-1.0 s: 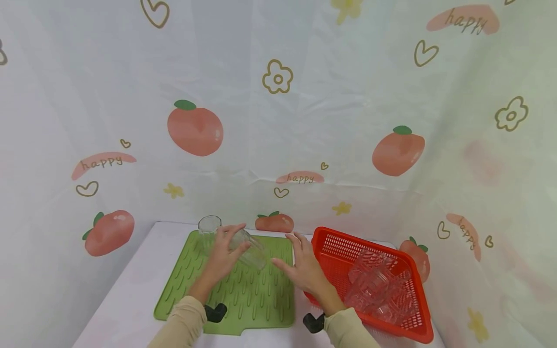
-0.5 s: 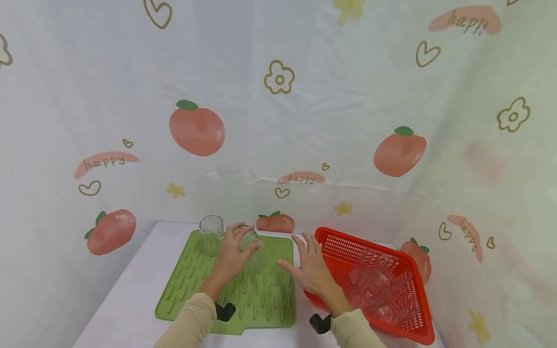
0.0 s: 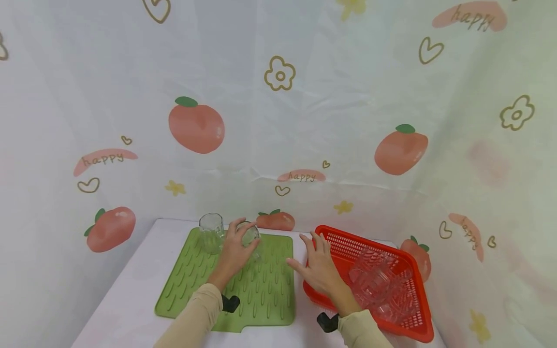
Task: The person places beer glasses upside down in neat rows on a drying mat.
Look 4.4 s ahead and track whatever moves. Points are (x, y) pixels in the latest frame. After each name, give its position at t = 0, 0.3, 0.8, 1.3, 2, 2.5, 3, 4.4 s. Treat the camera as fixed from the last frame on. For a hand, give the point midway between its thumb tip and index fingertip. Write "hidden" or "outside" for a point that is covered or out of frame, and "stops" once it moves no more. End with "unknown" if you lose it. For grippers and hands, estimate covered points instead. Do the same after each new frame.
left hand: (255, 233) (255, 233) (255, 233) (255, 229) (254, 227) (254, 226) (252, 225) (230, 225)
right hand: (291, 249) (295, 250) (303, 247) (308, 247) (316, 246) (320, 247) (321, 247) (345, 252)

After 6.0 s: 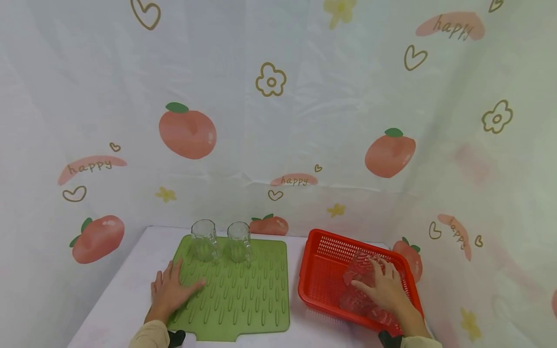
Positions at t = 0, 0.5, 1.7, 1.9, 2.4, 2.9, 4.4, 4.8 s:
clear ribbed beer glass: (359, 293) (359, 293) (359, 293) (359, 293) (356, 291) (354, 291) (339, 274) (336, 268)
right hand: (361, 273) (355, 277) (350, 286) (349, 288) (350, 290) (350, 284) (340, 263) (337, 257)

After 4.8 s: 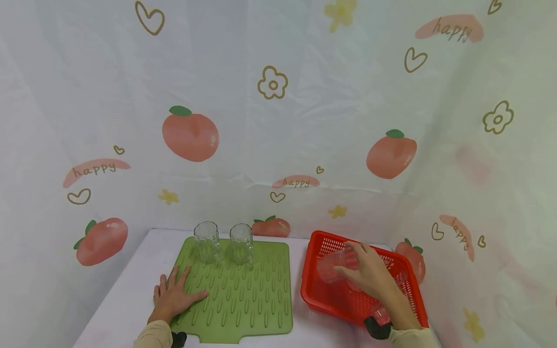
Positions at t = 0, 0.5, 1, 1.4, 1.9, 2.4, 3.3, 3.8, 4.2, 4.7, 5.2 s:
clear ribbed beer glass: (339, 265) (330, 255) (319, 252) (308, 249) (292, 252) (280, 254) (267, 256) (263, 257) (260, 257) (258, 257) (255, 257)
right hand: (339, 258) (331, 251) (320, 248) (309, 247) (299, 248) (289, 250) (278, 252) (274, 254) (272, 255) (270, 255) (268, 254)

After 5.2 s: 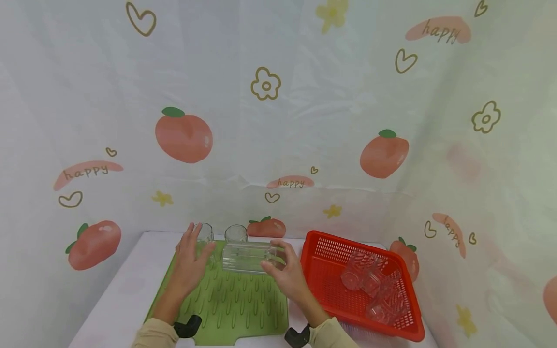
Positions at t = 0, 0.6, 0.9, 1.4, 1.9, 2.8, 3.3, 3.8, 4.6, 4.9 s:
left hand: (202, 234) (215, 239) (218, 242) (221, 244) (224, 245) (232, 252) (238, 252) (248, 255) (264, 256) (270, 257)
right hand: (263, 254) (256, 259) (254, 260) (254, 260) (254, 263) (255, 267) (264, 265) (279, 263) (292, 261) (296, 261)

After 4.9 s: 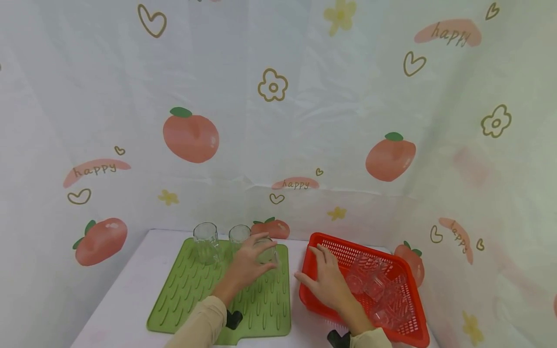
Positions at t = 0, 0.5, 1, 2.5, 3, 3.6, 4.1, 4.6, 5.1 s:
clear ribbed beer glass: (265, 258) (269, 255) (268, 249) (272, 248) stops
left hand: (274, 257) (279, 256) (277, 247) (281, 243) (283, 240) (281, 238) (277, 234) (263, 233) (245, 240)
right hand: (300, 263) (309, 262) (312, 264) (322, 266) (325, 266) (329, 263) (334, 260) (341, 259) unknown

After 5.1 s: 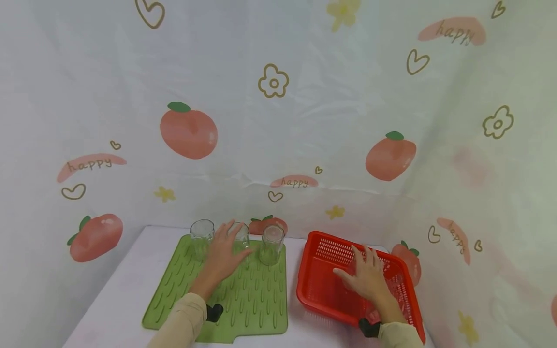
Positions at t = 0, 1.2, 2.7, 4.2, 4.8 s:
clear patterned beer glass: (365, 270) (365, 270) (356, 272) (348, 271) (346, 267)
left hand: (243, 239) (203, 256) (183, 276) stops

